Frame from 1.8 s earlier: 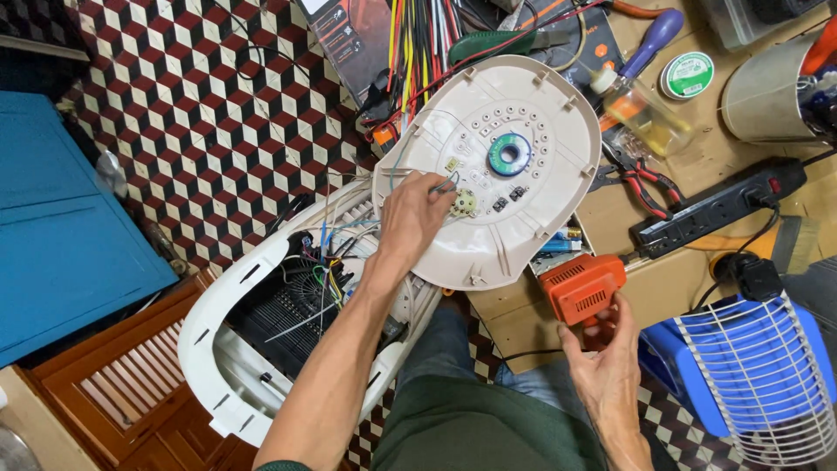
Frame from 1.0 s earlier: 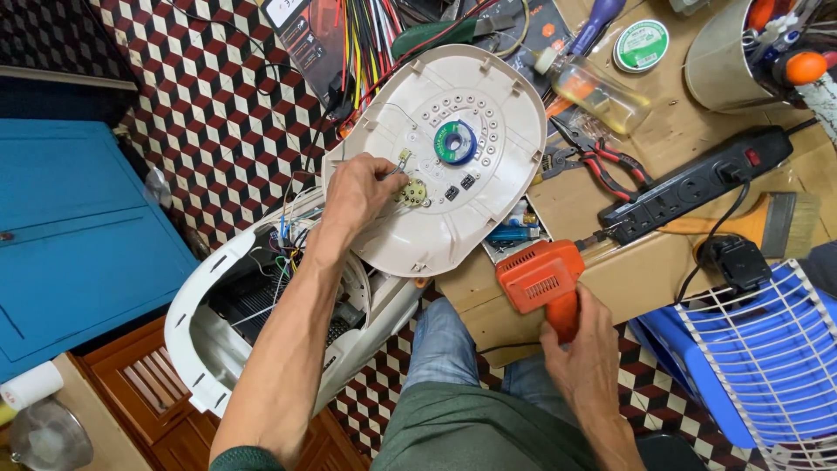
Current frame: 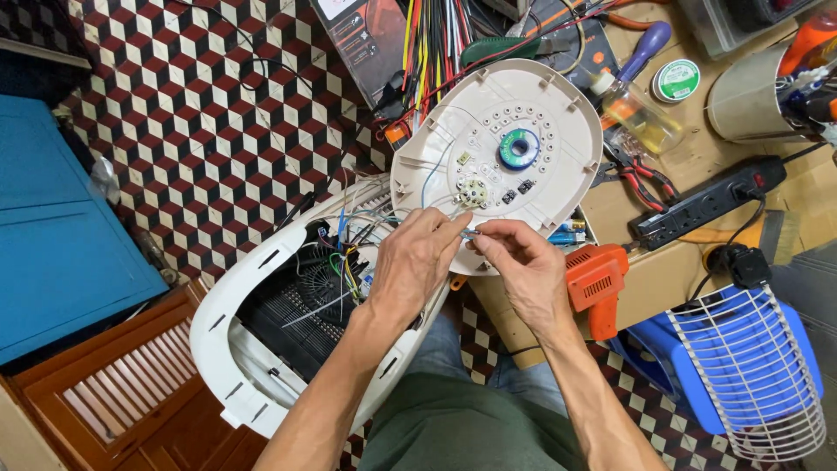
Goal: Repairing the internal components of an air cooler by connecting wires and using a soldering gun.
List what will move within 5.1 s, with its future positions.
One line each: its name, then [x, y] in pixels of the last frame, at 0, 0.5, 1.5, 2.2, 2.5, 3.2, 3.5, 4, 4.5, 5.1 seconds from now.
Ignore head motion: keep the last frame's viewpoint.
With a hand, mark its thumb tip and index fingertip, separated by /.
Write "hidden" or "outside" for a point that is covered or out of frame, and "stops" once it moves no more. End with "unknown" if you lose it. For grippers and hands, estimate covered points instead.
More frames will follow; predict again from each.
orange soldering gun: [595, 277] [595, 277] [595, 277] [587, 278] [629, 318] [641, 330] [628, 321] [623, 317] [608, 310] [609, 315]
thin blue wire: [426, 186] [380, 221] [387, 227] [382, 217] stops
left hand: [458, 240]/[469, 214] [454, 245]/[460, 241] [468, 242]/[466, 249] [462, 201]/[460, 192] [463, 198]/[461, 189] [458, 191]/[455, 183] stops
right hand: [481, 244]/[477, 230] [487, 236]/[481, 229] [488, 232]/[479, 229] [584, 298]/[631, 271] [600, 324]/[629, 306] [600, 328]/[598, 333] [590, 320]/[589, 329] [586, 316]/[587, 322] [573, 313]/[573, 319] [573, 316]/[574, 318]

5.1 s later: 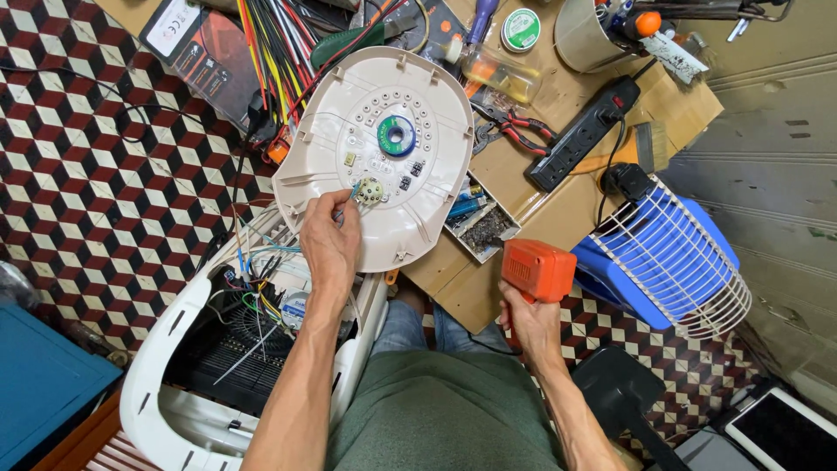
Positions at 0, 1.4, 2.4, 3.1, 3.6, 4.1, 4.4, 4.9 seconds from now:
orange soldering gun: [538, 271] [445, 201] stops
right hand: [501, 284]/[505, 285] [425, 238]/[434, 232] [426, 232]/[433, 230] [429, 234]/[436, 234] [426, 235]/[433, 232] [426, 238]/[431, 238] stops

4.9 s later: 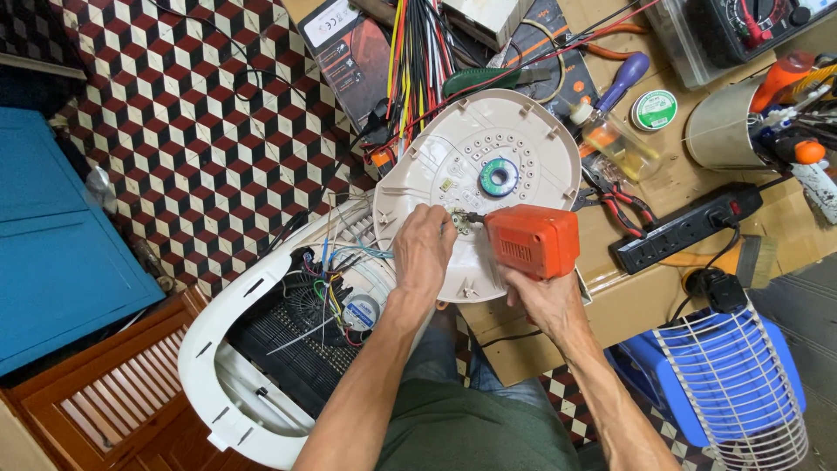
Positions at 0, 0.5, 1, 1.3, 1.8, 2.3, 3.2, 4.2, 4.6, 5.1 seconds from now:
thin blue wire: [373, 251] [373, 249] [372, 251] [372, 250] [369, 245] [371, 243] [371, 243] [371, 240] [369, 229] [371, 221]

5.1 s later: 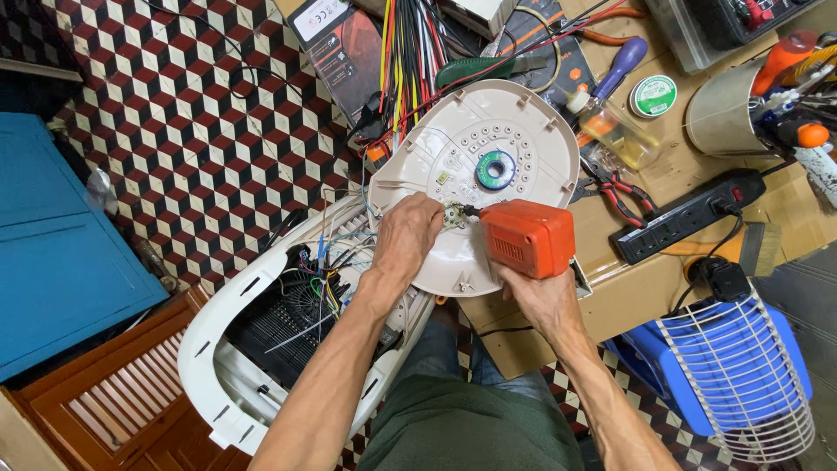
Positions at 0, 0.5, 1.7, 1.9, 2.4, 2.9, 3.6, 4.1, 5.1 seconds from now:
orange soldering gun: [527, 237] [527, 236] [527, 237] [528, 236] [534, 239] [640, 362] [607, 333] [607, 320] [628, 359]
thin blue wire: [366, 218] [366, 216] [371, 212] [370, 211] [374, 209] [367, 202] stops
right hand: [499, 268]/[507, 259] [499, 266]/[506, 258] [499, 268]/[506, 259] [501, 268]/[506, 263] [502, 269]/[509, 265] [591, 367]/[595, 361] [568, 344]/[572, 339] [568, 328]/[571, 327] [579, 359]/[581, 357]

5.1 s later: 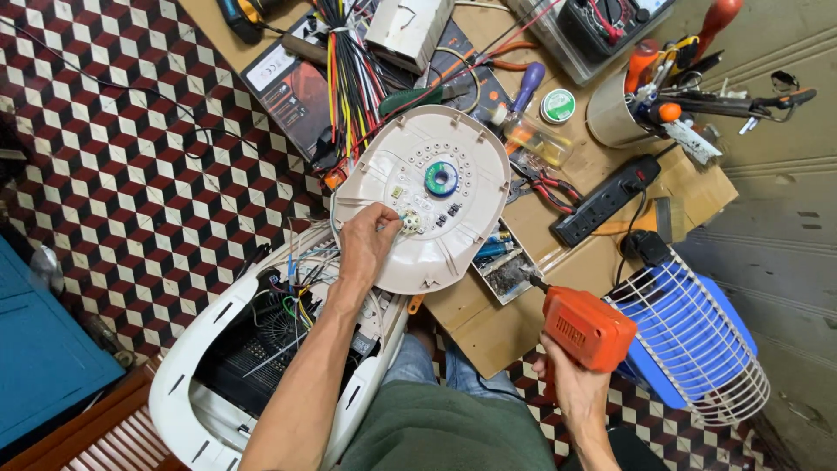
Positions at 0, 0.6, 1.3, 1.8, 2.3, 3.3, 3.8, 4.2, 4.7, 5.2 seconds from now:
orange soldering gun: [587, 328] [484, 244] [471, 233] [471, 228] [470, 229] [472, 231] [485, 233] [525, 257] [549, 274] [592, 318]
thin blue wire: [333, 222] [304, 243] [290, 241] [289, 236] [292, 234] [288, 235] [282, 237] [285, 228] [301, 218] [338, 222]
right hand: [545, 337]/[548, 336] [457, 272]/[462, 270] [449, 262]/[457, 269] [449, 259]/[457, 269] [449, 259]/[456, 267] [453, 261]/[465, 247] [457, 262]/[465, 267] [488, 280]/[478, 276] [534, 282]/[509, 282] [555, 326]/[554, 325]

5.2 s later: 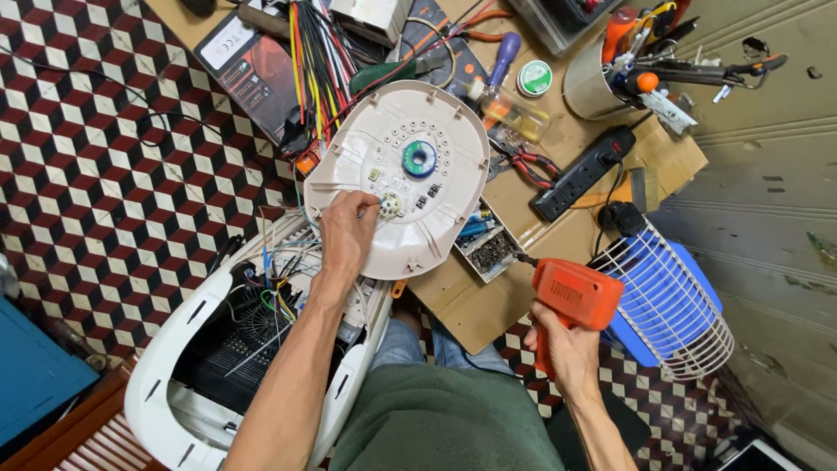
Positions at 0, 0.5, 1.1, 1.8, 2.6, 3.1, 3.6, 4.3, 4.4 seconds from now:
orange soldering gun: [575, 294] [548, 283] [542, 276] [560, 286] [567, 279] [537, 269] [512, 257] [508, 254] [501, 249]
thin blue wire: [306, 209] [342, 210] [334, 210] [260, 251] [285, 244] stops
left hand: [376, 208]/[374, 201] [378, 209]/[369, 183] [379, 207]/[366, 173] [388, 208]/[373, 177] [361, 124]/[369, 125] [371, 169]/[369, 144] [370, 199]/[381, 185] [346, 172]/[347, 160] [350, 175]/[352, 165]
right hand: [540, 304]/[538, 303] [520, 298]/[523, 300] [517, 293]/[520, 298] [517, 301]/[521, 296] [519, 293]/[527, 280] [494, 289]/[493, 287] [470, 280]/[470, 279] [472, 277]/[474, 274] [465, 274]/[467, 272]

